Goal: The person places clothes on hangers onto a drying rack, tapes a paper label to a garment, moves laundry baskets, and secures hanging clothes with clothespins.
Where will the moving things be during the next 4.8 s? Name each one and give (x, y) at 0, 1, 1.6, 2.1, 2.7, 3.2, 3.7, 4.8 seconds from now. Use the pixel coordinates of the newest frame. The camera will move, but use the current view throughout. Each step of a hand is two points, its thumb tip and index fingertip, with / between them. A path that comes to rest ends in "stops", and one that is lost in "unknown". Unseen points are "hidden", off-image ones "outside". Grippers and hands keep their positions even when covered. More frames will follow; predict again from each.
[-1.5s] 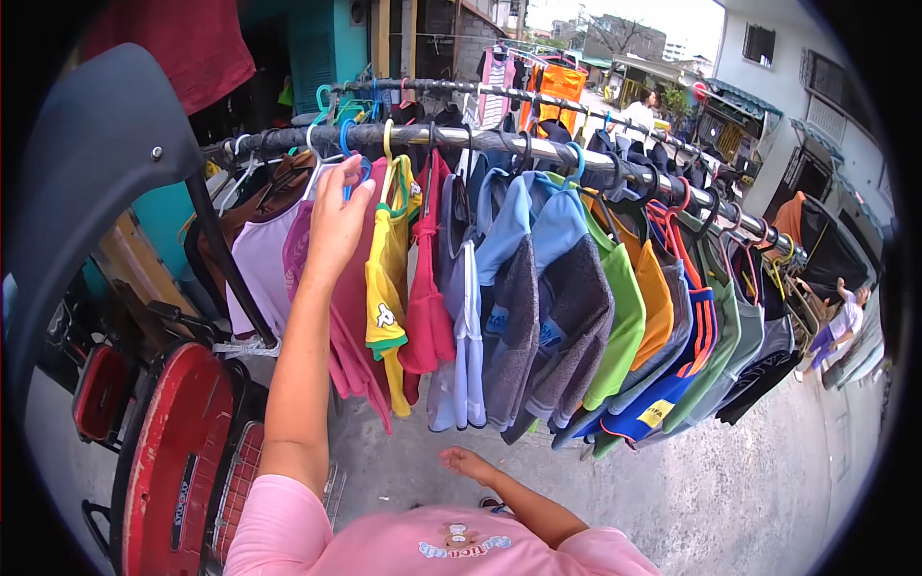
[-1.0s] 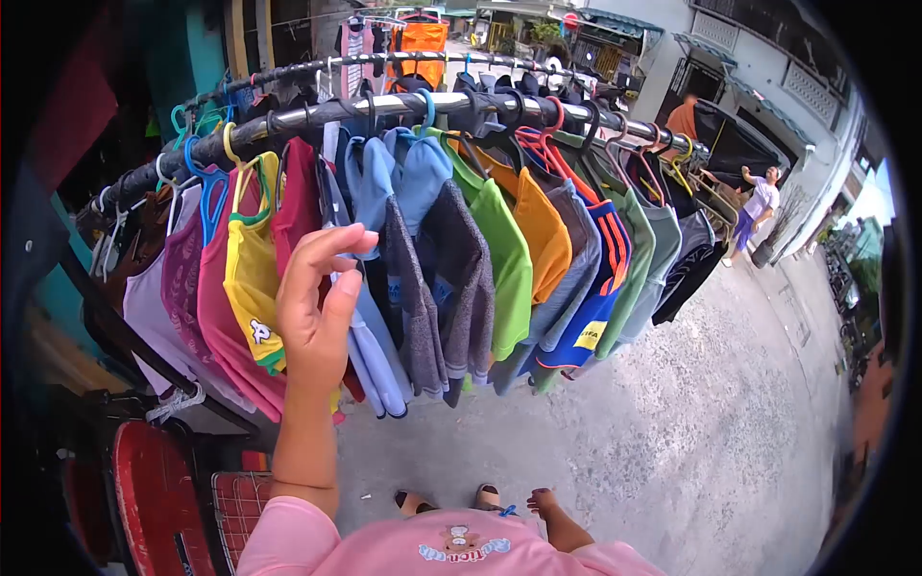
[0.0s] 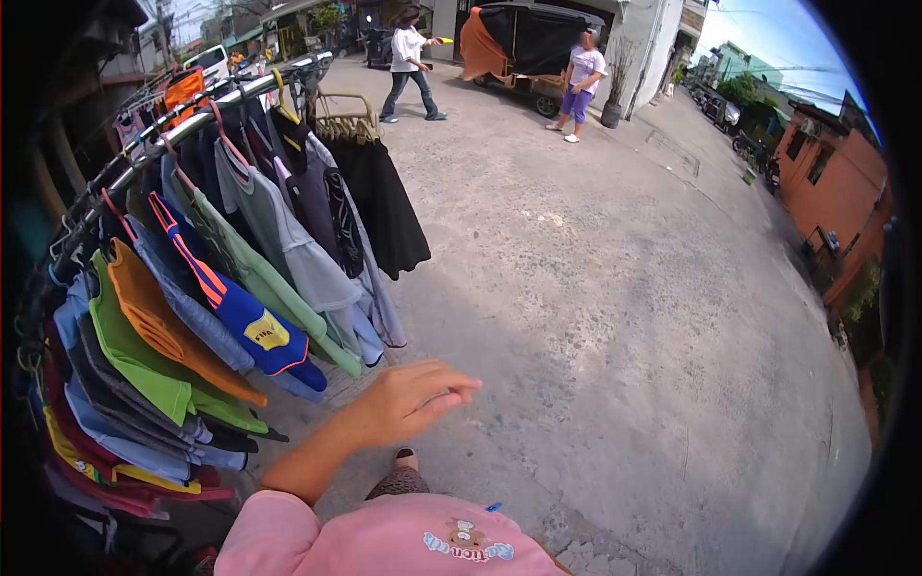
left hand: (457, 403)/(473, 387) (396, 356)/(394, 358) (430, 274)/(431, 277) (381, 240)/(381, 241) (374, 233)/(373, 237) (322, 225)/(321, 229) (294, 217)/(294, 220) (218, 248)/(218, 250)
right hand: (481, 498)/(482, 487) (522, 325)/(513, 329) (521, 244)/(518, 247) (491, 239)/(489, 242) (432, 165)/(431, 168) (379, 170)/(379, 173) (324, 165)/(324, 168) (250, 184)/(251, 188)

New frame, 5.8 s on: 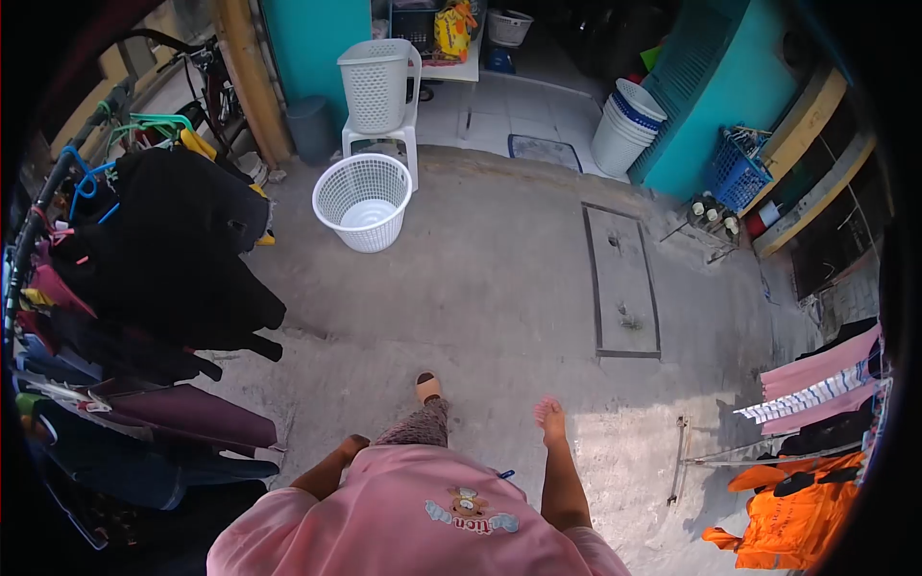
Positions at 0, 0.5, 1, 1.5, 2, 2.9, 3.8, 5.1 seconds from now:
round white laundry basket: (362, 202) (362, 202) (362, 202) (362, 202) (362, 202) (501, 136) (553, 111) (428, 103)
left hand: (368, 448)/(371, 440) (395, 294)/(396, 294) (427, 253)/(422, 251) (400, 223)/(393, 229) (394, 221)/(386, 222) (420, 172)/(417, 178) (428, 114)/(425, 120) (484, 99)/(483, 106)
right hand: (544, 403)/(541, 399) (525, 369)/(523, 373) (517, 191)/(516, 192) (445, 174)/(447, 180) (407, 199)/(419, 209) (530, 147)/(531, 154) (553, 125)/(549, 127) (490, 90)/(490, 95)

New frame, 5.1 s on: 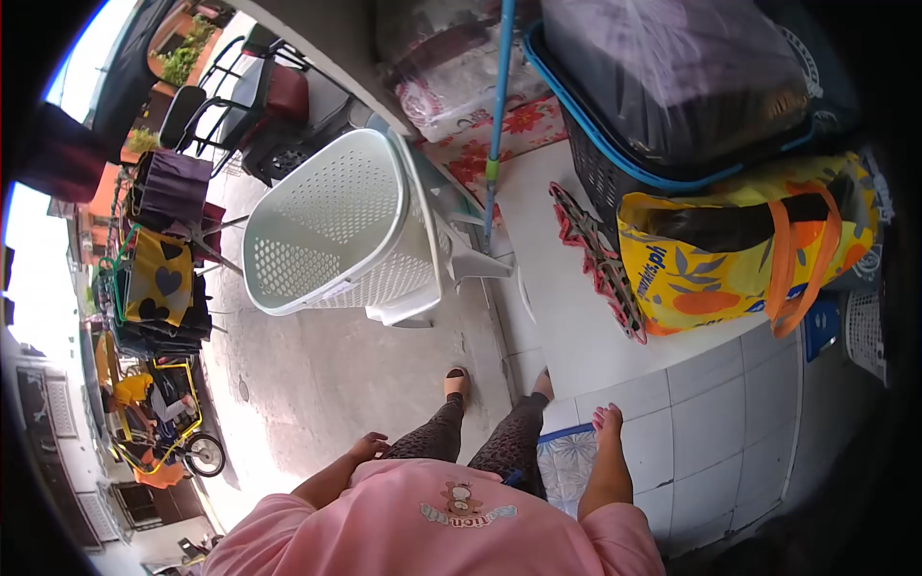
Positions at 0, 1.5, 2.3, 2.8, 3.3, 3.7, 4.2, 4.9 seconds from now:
white paper label reading Mabel: (340, 288) (385, 301) (380, 260) (375, 226) (300, 332) (282, 409) (252, 411) (224, 366)
left hand: (384, 442)/(386, 437) (321, 301)/(337, 301) (294, 279)/(307, 282) (302, 288)/(307, 286) (231, 362)/(243, 349) (217, 422)/(223, 420) (201, 425)/(201, 425) (186, 372)/(185, 370)
right hand: (604, 409)/(610, 403) (348, 283)/(322, 271) (330, 275)/(338, 266) (329, 248)/(333, 246) (235, 347)/(224, 345) (223, 420)/(217, 423) (203, 402)/(198, 400) (178, 368)/(177, 364)

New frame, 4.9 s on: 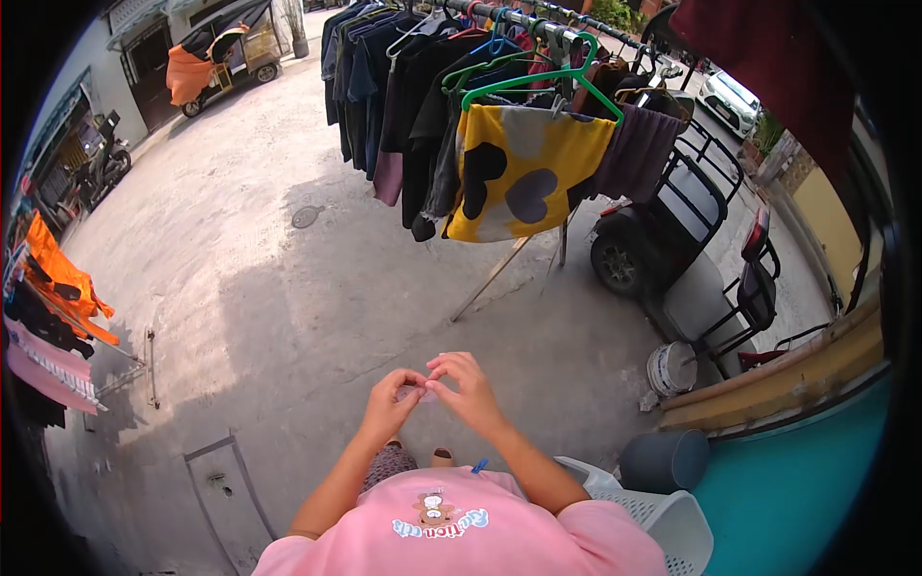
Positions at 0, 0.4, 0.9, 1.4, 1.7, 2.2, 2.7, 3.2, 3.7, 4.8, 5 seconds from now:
white paper label reading Mabel: (424, 395) (409, 330) (420, 290) (520, 184) (548, 121) (520, 111) (436, 51) (391, 63) (427, 31) (461, 47) (468, 51)
left hand: (421, 391)/(421, 383) (404, 321)/(406, 309) (414, 283)/(417, 274) (512, 170)/(514, 175) (544, 111)/(546, 115) (501, 108)/(500, 102) (399, 84)/(384, 54) (369, 48)/(368, 49) (406, 17)/(409, 17) (438, 33)/(445, 35) (444, 37)/(451, 39)
right hand: (432, 385)/(438, 378) (411, 308)/(418, 305) (430, 263)/(436, 261) (540, 140)/(544, 138) (558, 79)/(562, 78) (536, 64)/(538, 62) (411, 24)/(412, 21) (385, 31)/(389, 29) (419, 5)/(425, 8) (445, 20)/(449, 25) (450, 25)/(455, 31)

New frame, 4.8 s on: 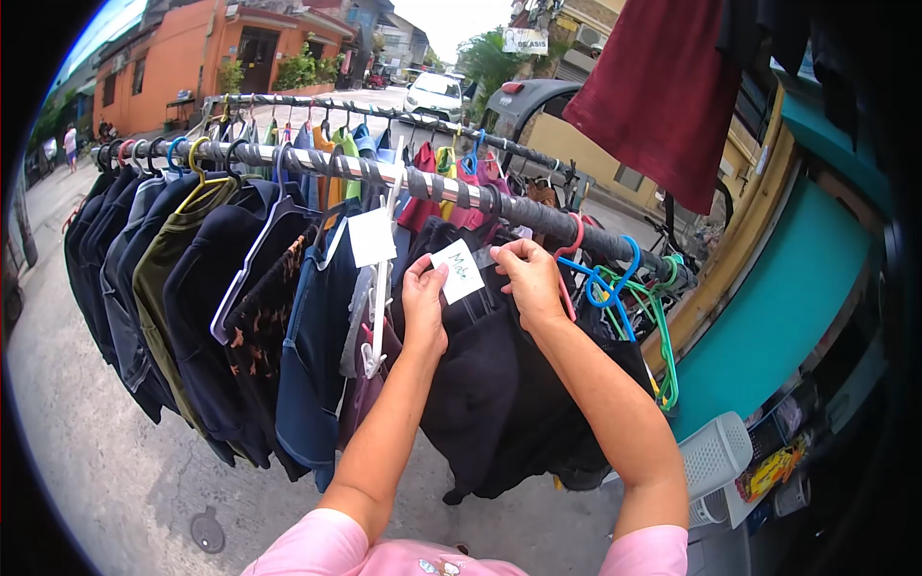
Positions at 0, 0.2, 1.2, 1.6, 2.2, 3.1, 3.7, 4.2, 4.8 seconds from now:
tall rectangular white laundry basket: (713, 454) (713, 454) (713, 454) (713, 454) (713, 454) (713, 454) (713, 454) (710, 454) (714, 505)
left hand: (442, 265)/(430, 257) (447, 268)/(435, 259) (450, 273)/(435, 264) (428, 301)/(417, 288) (388, 521)/(389, 505) (562, 555)/(558, 543) (710, 478)/(693, 478) (706, 447)/(703, 454) (697, 520)/(706, 510)
right hand: (494, 250)/(498, 257) (496, 256)/(492, 261) (476, 247)/(487, 255) (487, 266)/(502, 270) (497, 508)/(496, 495) outside outside outside outside

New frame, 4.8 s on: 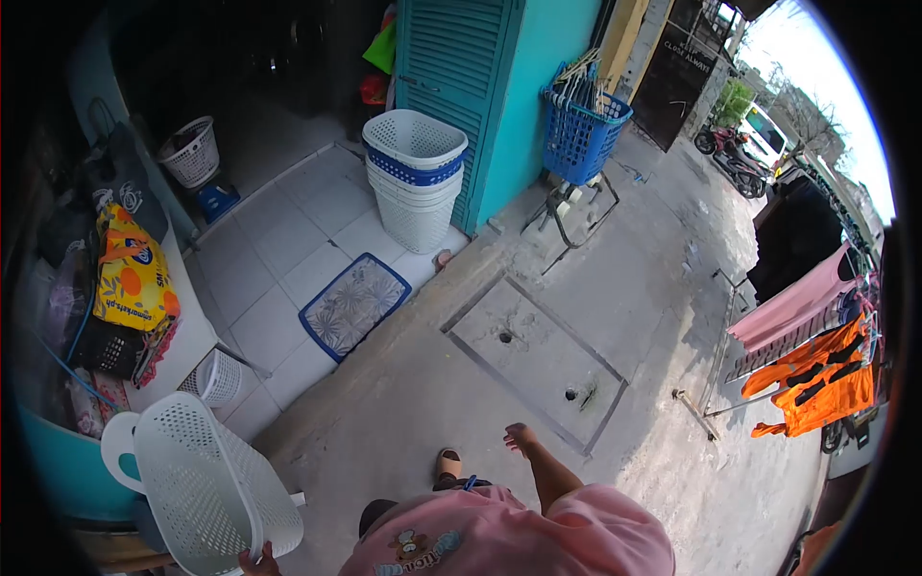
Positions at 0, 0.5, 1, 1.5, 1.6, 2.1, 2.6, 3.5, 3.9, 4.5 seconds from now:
tall rectangular white laundry basket: (213, 487) (342, 317) (454, 211) (451, 86) (439, 90) (422, 120) (414, 141) stops
left hand: (259, 542)/(241, 545) (279, 385)/(277, 374) (335, 107)/(347, 98) (287, 266)/(288, 265) (298, 296)/(300, 296) (353, 362)/(353, 364) (353, 300)/(349, 318) (294, 321)/(296, 328) (284, 352)/(285, 359) (347, 330)/(349, 337)
right hand: (507, 429)/(504, 429) (482, 296)/(486, 294) (483, 278)/(481, 266) (482, 133)/(480, 128) (480, 126)/(476, 123) (477, 123)/(473, 130) (492, 274)/(491, 280) (323, 213)/(328, 218) (271, 221)/(274, 224) (191, 319)/(187, 319)

